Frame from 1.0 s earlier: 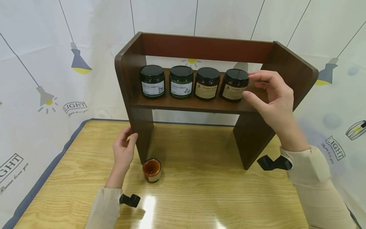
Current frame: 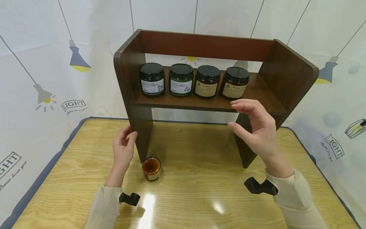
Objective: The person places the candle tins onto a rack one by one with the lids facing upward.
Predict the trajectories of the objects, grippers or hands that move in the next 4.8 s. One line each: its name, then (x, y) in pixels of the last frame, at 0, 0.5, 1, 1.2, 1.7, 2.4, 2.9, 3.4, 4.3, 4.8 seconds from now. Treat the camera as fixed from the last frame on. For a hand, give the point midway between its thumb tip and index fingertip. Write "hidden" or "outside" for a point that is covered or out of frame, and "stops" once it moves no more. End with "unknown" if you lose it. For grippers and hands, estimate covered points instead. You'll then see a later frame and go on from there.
right hand: (230, 115) (219, 123) (209, 131) (204, 134) (193, 141) (179, 150) (171, 157) (164, 163) (157, 165) (156, 165)

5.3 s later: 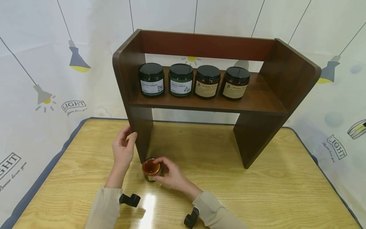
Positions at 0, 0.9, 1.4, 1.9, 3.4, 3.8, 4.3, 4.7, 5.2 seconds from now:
amber glass candle jar with black lid and tan label: (152, 169) (153, 169) (153, 169) (154, 169) (173, 162) (182, 159) (195, 154) (205, 150) (217, 144)
right hand: (156, 168) (154, 165) (154, 165) (155, 166) (173, 160) (181, 157) (194, 152) (203, 148) (215, 142)

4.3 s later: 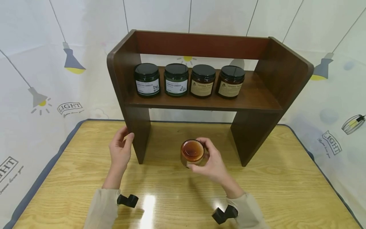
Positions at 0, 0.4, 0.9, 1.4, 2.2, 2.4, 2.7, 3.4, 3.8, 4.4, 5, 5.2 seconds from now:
amber glass candle jar with black lid and tan label: (192, 153) (201, 149) (213, 143) (226, 137) (251, 127) (255, 125) (261, 121) (270, 114) (272, 107) (264, 95) (262, 89) (260, 88)
right hand: (192, 151) (200, 147) (212, 141) (224, 135) (245, 123) (252, 122) (259, 119) (274, 111) (270, 101) (255, 91) (253, 83) (253, 83)

